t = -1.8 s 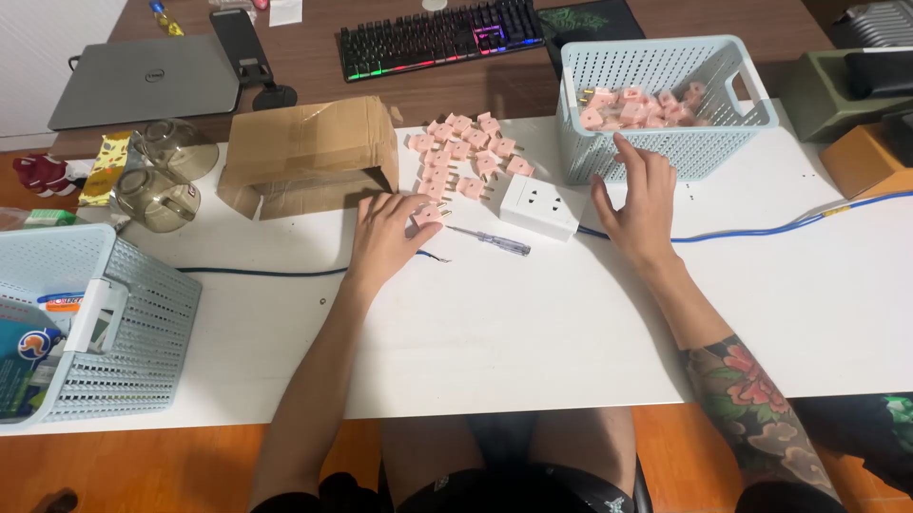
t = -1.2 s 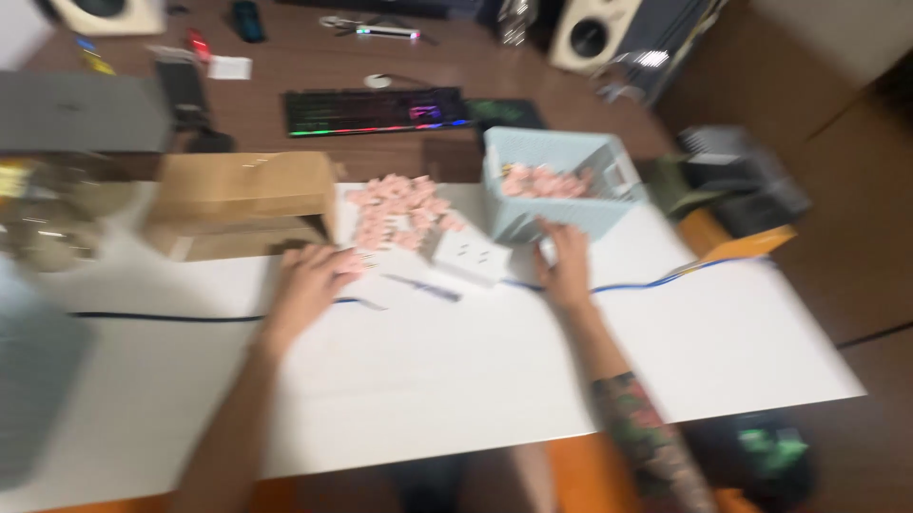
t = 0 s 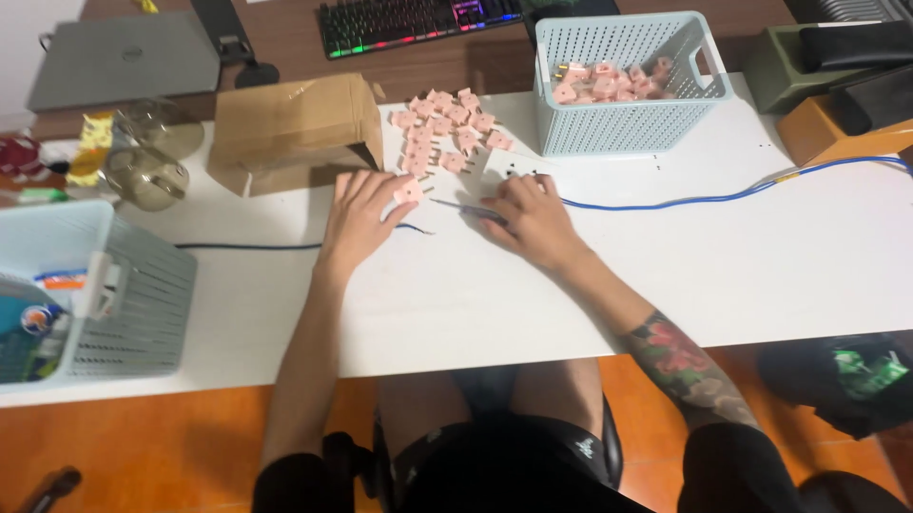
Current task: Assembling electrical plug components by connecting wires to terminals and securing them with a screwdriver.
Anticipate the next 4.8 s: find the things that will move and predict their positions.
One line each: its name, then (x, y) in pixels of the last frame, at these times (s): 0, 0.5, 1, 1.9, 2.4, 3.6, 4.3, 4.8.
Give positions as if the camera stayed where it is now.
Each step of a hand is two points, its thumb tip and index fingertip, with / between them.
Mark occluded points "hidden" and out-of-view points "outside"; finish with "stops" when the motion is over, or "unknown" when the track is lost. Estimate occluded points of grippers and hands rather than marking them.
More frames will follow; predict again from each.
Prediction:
pink two-pin plug: (409, 191) (439, 189) (473, 214) (483, 229) stops
clear-handled screwdriver: (475, 211) (543, 176) (563, 172) (522, 194) (505, 212) (504, 209) (497, 201) (496, 203)
left hand: (415, 205)/(411, 179) (447, 205)/(438, 178) (470, 224)/(479, 218) (483, 242)/(488, 219) (485, 246)/(485, 222) (490, 244)/(491, 211) (494, 243)/(479, 229) (492, 245)/(478, 229)
right hand: (482, 222)/(486, 205) (528, 180)/(539, 163) (553, 167)/(553, 155) (529, 192)/(527, 161) (505, 215)/(505, 190) (504, 213)/(505, 187) (489, 198)/(486, 179) (488, 207)/(483, 190)

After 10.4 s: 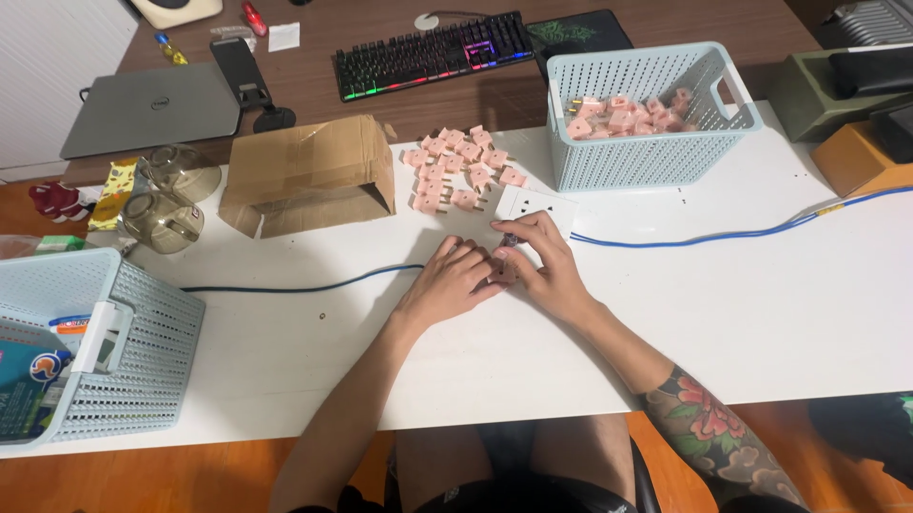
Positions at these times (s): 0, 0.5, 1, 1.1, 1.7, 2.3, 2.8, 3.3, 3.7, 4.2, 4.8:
pink two-pin plug: (504, 274) (506, 271) (503, 273) (505, 273) (504, 272) (504, 272) (504, 272) (498, 274) (459, 242) (427, 229) (419, 226)
clear-handled screwdriver: (508, 245) (510, 243) (507, 248) (507, 246) (508, 247) (507, 246) (511, 241) (564, 198) (536, 273) (531, 305) (507, 294)
left hand: (503, 289)/(493, 271) (502, 288)/(491, 274) (503, 288)/(493, 272) (503, 289)/(492, 272) (504, 288)/(485, 277) (504, 287)/(495, 269) (504, 291)/(492, 273) (495, 259)/(506, 244) (440, 223)/(457, 207) (405, 211)/(421, 195) (401, 209)/(414, 199)
right hand: (504, 250)/(498, 221) (511, 244)/(506, 209) (504, 247)/(495, 222) (507, 244)/(497, 218) (512, 242)/(498, 215) (509, 244)/(499, 217) (502, 244)/(500, 216) (565, 204)/(565, 174) (516, 263)/(511, 265) (512, 300)/(496, 298) (489, 293)/(475, 283)

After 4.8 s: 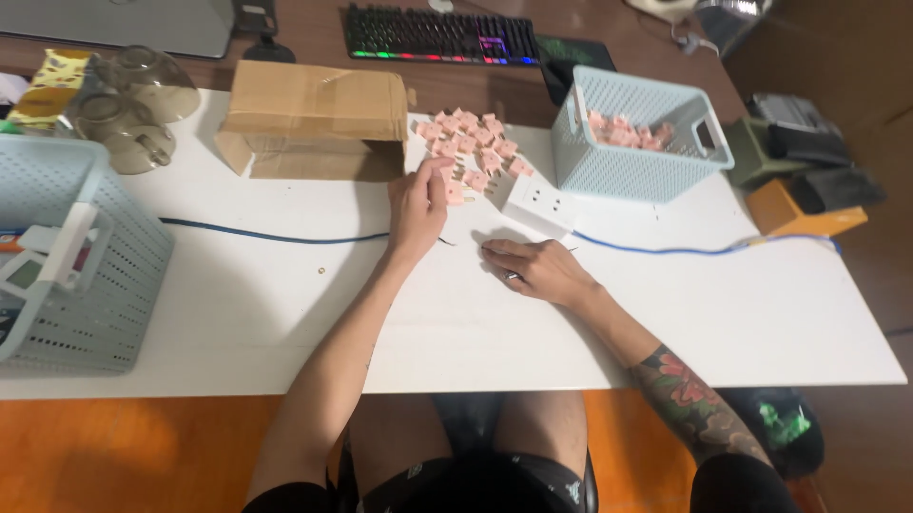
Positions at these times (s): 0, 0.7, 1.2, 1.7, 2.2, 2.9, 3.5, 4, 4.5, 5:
pink two-pin plug: (452, 192) (467, 204) (469, 207) (510, 242) (512, 250) (519, 252) (511, 253) stops
clear-handled screwdriver: (519, 272) (549, 234) (572, 222) (543, 254) (533, 255) (542, 262) (540, 257) (537, 252) (556, 243) (565, 235)
white socket box with blue cord: (542, 207) (529, 200) (551, 203) (568, 196) stops
left hand: (438, 172)/(452, 164) (454, 181)/(470, 176) (455, 185)/(473, 182) (501, 223)/(512, 210) (510, 252)/(520, 235) (517, 254)/(525, 238) (518, 270)/(519, 230) (505, 274)/(515, 224) (506, 274)/(517, 214) (506, 261)/(512, 224)
right hand: (503, 269)/(488, 258) (541, 235)/(532, 219) (560, 223)/(551, 196) (509, 260)/(512, 232) (513, 262)/(514, 248) (522, 268)/(519, 251) (517, 269)/(515, 252) (511, 262)/(510, 239) (521, 249)/(519, 231) (542, 228)/(541, 233)

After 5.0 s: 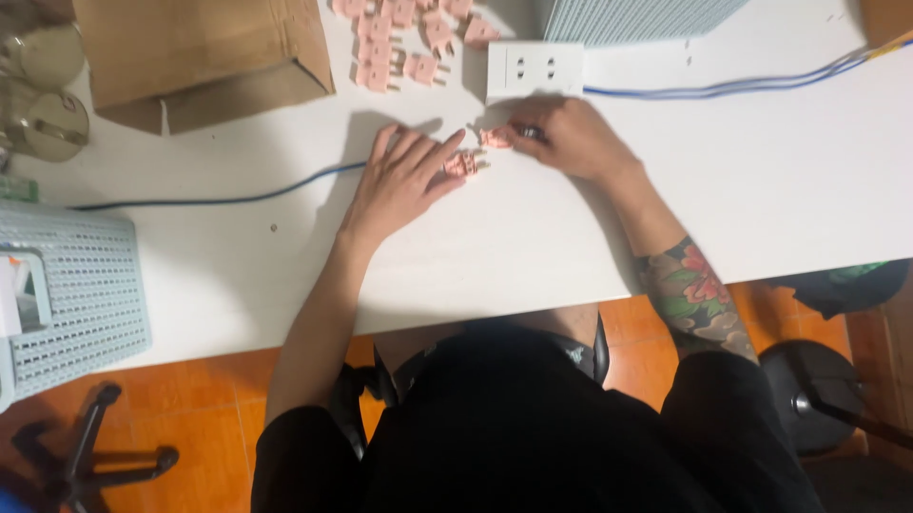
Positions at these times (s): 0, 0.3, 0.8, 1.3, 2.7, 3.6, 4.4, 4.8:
clear-handled screwdriver: (532, 133) (530, 123) (512, 105) (515, 97) (503, 104) stops
left hand: (462, 179)/(460, 132) (468, 168)/(456, 151) (469, 172)/(463, 154) (470, 181)/(465, 159) (473, 182)/(464, 162) (472, 178)/(466, 153) (472, 175)/(475, 150) (478, 176)/(476, 150)
right hand: (496, 133)/(504, 132) (492, 144)/(501, 113) (500, 123)/(489, 90) (501, 114)/(499, 77) (495, 109)/(500, 72) (495, 112)/(494, 64) (504, 105)/(499, 58) (502, 105)/(497, 59)

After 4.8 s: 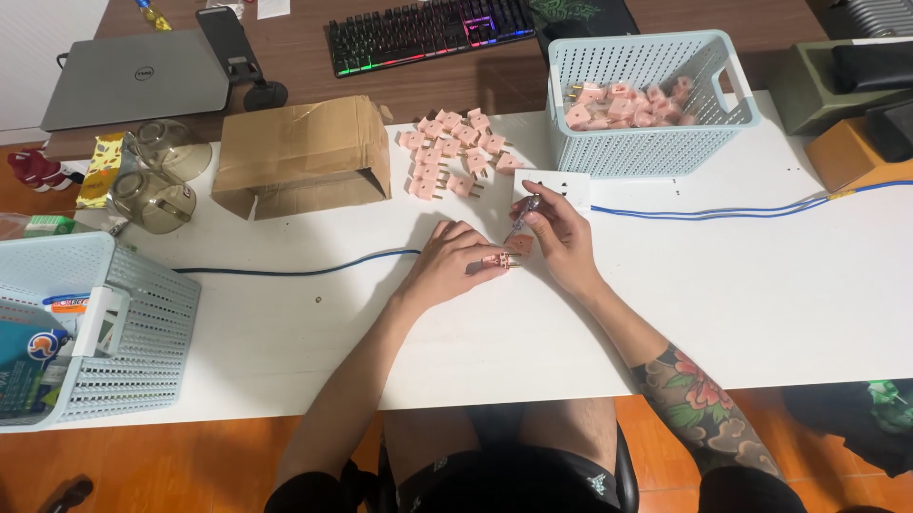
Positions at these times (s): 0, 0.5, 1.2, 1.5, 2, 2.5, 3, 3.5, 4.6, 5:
clear-handled screwdriver: (524, 215) (523, 217) (520, 223) (520, 223) (519, 224) (516, 225) (509, 236) stops
left hand: (504, 274)/(503, 253) (508, 274)/(503, 254) (503, 269)/(498, 253) (503, 269)/(497, 252) (500, 273)/(498, 258) (503, 274)/(493, 259) stops
right hand: (527, 215)/(524, 183) (524, 218)/(524, 186) (519, 224)/(521, 193) (520, 225)/(521, 195) (525, 222)/(518, 194) (522, 225)/(512, 195) (515, 234)/(499, 208) (514, 235)/(501, 223) (512, 236)/(501, 207) (512, 236)/(500, 209)

